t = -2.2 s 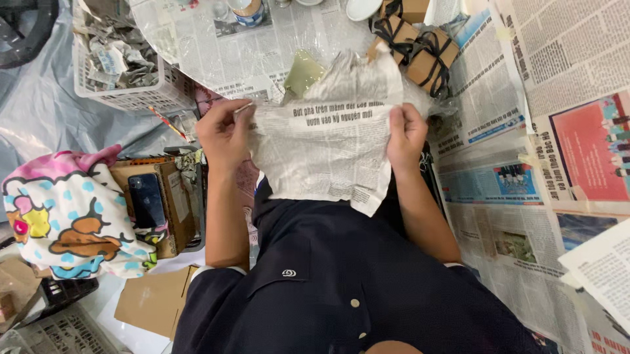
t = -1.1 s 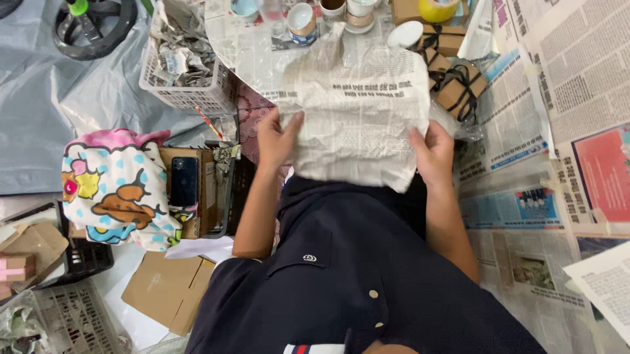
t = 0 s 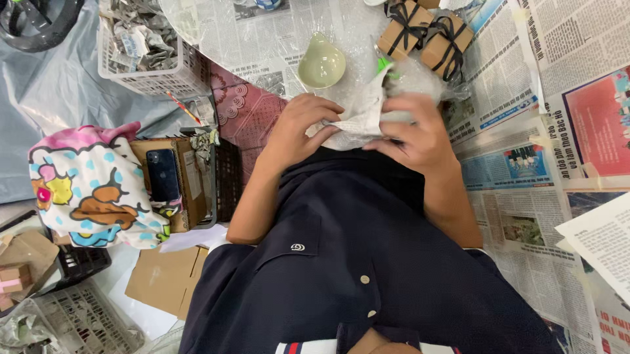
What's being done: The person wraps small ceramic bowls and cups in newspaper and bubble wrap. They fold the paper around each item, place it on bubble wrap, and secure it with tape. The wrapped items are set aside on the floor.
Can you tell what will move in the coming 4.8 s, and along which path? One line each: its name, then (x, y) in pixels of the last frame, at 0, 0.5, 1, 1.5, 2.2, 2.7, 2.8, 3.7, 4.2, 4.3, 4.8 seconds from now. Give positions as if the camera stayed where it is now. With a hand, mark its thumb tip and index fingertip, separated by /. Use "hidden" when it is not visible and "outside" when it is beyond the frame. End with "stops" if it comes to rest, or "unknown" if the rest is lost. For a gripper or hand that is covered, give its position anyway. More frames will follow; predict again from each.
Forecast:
black-and-white newspaper sheet: (356, 118) (354, 138) (353, 143) (367, 140) (359, 124) (320, 160) (315, 148) (337, 106) (358, 110) (344, 144) (344, 118)
left hand: (338, 132)/(337, 117) (323, 128)/(321, 112) (341, 122)/(336, 109) (315, 112)/(308, 106) (318, 124)/(311, 116) (334, 128)/(326, 119) (321, 116)/(309, 100) (307, 136)/(306, 107) (321, 146)/(308, 95) (318, 152)/(301, 84) (313, 148)/(313, 117)
right hand: (369, 144)/(379, 122) (401, 109)/(403, 107) (387, 106)/(392, 94) (401, 110)/(404, 103) (399, 135)/(405, 101) (345, 152)/(350, 138) (353, 136)/(356, 128) (378, 119)/(377, 103) (376, 143)/(380, 123) (374, 170)/(385, 155) (384, 137)/(381, 128)

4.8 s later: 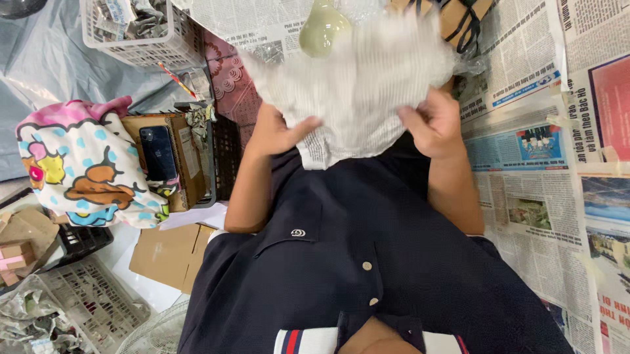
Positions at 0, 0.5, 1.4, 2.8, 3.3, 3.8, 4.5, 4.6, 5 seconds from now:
black-and-white newspaper sheet: (349, 88) (354, 83) (368, 108) (362, 98) (360, 114) (341, 105) (325, 103) (326, 102) (353, 120)
left hand: (315, 124)/(315, 89) (308, 83)/(280, 45) (349, 116)/(345, 95) (344, 111)/(351, 107) (351, 115)/(352, 96) (337, 103)/(336, 92) (319, 85)/(319, 74) (324, 86)/(319, 71) (340, 137)/(347, 96)
right hand: (395, 110)/(390, 99) (403, 79)/(399, 73) (386, 86)/(396, 73) (384, 94)/(414, 73) (371, 108)/(369, 95) (348, 123)/(357, 100) (346, 129)/(345, 123) (345, 131)/(345, 123) (361, 124)/(360, 115)

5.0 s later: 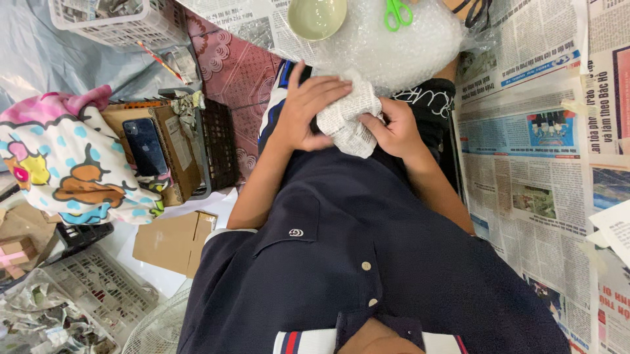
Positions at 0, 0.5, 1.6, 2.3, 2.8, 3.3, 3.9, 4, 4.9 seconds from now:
black-and-white newspaper sheet: (350, 114) (350, 106) (349, 91) (351, 93) (348, 98) (343, 96) (346, 94) (347, 95) (351, 100)
left hand: (337, 133)/(343, 88) (349, 120)/(342, 70) (339, 92)/(340, 82) (339, 96)/(342, 79) (328, 102)/(344, 97) (316, 107)/(341, 95) (345, 107)/(336, 70) (345, 106)/(342, 76) (344, 107)/(342, 86)
right hand: (359, 117)/(358, 107) (362, 108)/(361, 93) (363, 91)/(365, 76) (367, 90)/(365, 79) (372, 97)/(356, 93) (361, 89)/(355, 83) (360, 90)/(365, 69) (357, 94)/(359, 74) (363, 90)/(357, 86)

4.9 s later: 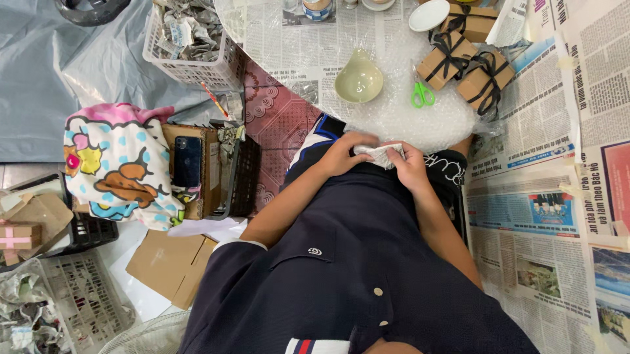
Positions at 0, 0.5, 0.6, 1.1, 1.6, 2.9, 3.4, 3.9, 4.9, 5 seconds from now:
black-and-white newspaper sheet: (378, 154) (380, 143) (377, 149) (379, 148) (382, 153) (375, 151) (378, 151) (224, 97) hidden hidden
pale green ceramic bowl: (358, 80) (358, 80) (358, 80) (358, 80) (358, 80) (358, 80) (358, 80) (358, 80) (370, 74) (370, 74)
left hand: (371, 158)/(374, 141) (373, 156)/(370, 127) (376, 159)/(374, 126) (369, 155)/(373, 138) (380, 166)/(381, 150) (375, 154)/(376, 147) (376, 154)/(377, 147) (235, 101)/(220, 94) (354, 83)/(353, 70) (353, 83)/(353, 71)
right hand: (390, 149)/(384, 145) (387, 151)/(384, 140) (384, 154)/(379, 143) (380, 155)/(395, 131) (387, 154)/(388, 144) (384, 156)/(384, 149) (387, 154)/(387, 152) (384, 150)/(380, 139) (376, 112)/(380, 94) (376, 109)/(378, 92)

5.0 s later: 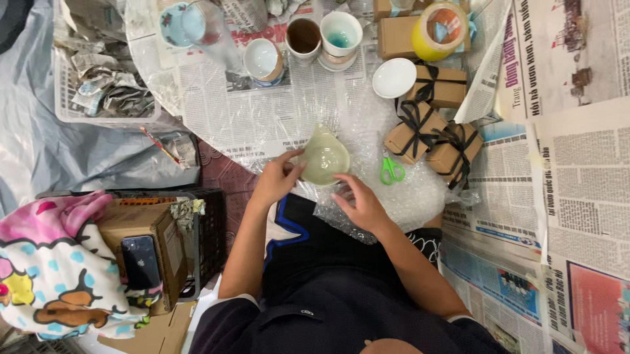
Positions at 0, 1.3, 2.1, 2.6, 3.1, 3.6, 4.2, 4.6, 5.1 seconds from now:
pale green ceramic bowl: (324, 158) outside outside outside outside hidden hidden hidden hidden
tall clear drinking glass: hidden outside outside outside outside (323, 173) (356, 225) (375, 224) (365, 223)
green newspaper sheet with red headline: (245, 14) (245, 14) (245, 14) outside outside (326, 152) (354, 205) (368, 204) (368, 199)
left hand: (305, 168)/(304, 148) (320, 156)/(309, 135) (322, 155)/(311, 135) (317, 156)/(309, 141) (309, 156)/(293, 138) (288, 183)/(310, 160) (347, 230)/(342, 208) (333, 220)/(340, 211) (357, 244)/(347, 209)
right hand: (334, 198)/(335, 176) outside outside outside outside (337, 202)/(368, 183) (348, 243)/(366, 209) (392, 219)/(367, 206) (394, 213)/(368, 196)

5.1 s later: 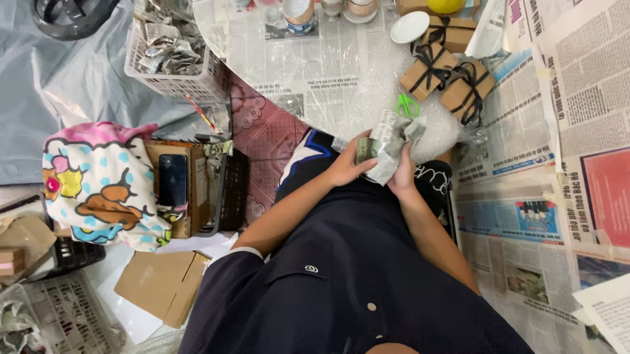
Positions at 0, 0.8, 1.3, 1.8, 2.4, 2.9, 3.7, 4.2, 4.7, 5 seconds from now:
tall clear drinking glass: (384, 146) (348, 138) (342, 137) (326, 132) (314, 57) (321, 53) stops
green newspaper sheet with red headline: (387, 149) (382, 149) (387, 150) (400, 142) (393, 145) (393, 144) (363, 176) (379, 120) (376, 136) (369, 122)
left hand: (375, 159)/(368, 127) (348, 141)/(352, 132) (339, 143)/(349, 128) (311, 117)/(337, 116) (333, 70)/(304, 42) (331, 91)/(299, 61) (352, 170)/(371, 158) (330, 135)/(345, 116) (345, 166)/(347, 152) (340, 151)/(341, 145)
right hand: (411, 140)/(387, 130) (412, 143)/(386, 132) (416, 157)/(399, 141) (439, 158)/(423, 137) (437, 154)/(421, 137) (436, 154)/(418, 136) (384, 148)/(392, 141) (435, 123)/(423, 122) (442, 96)/(434, 95) (431, 104)/(433, 83)

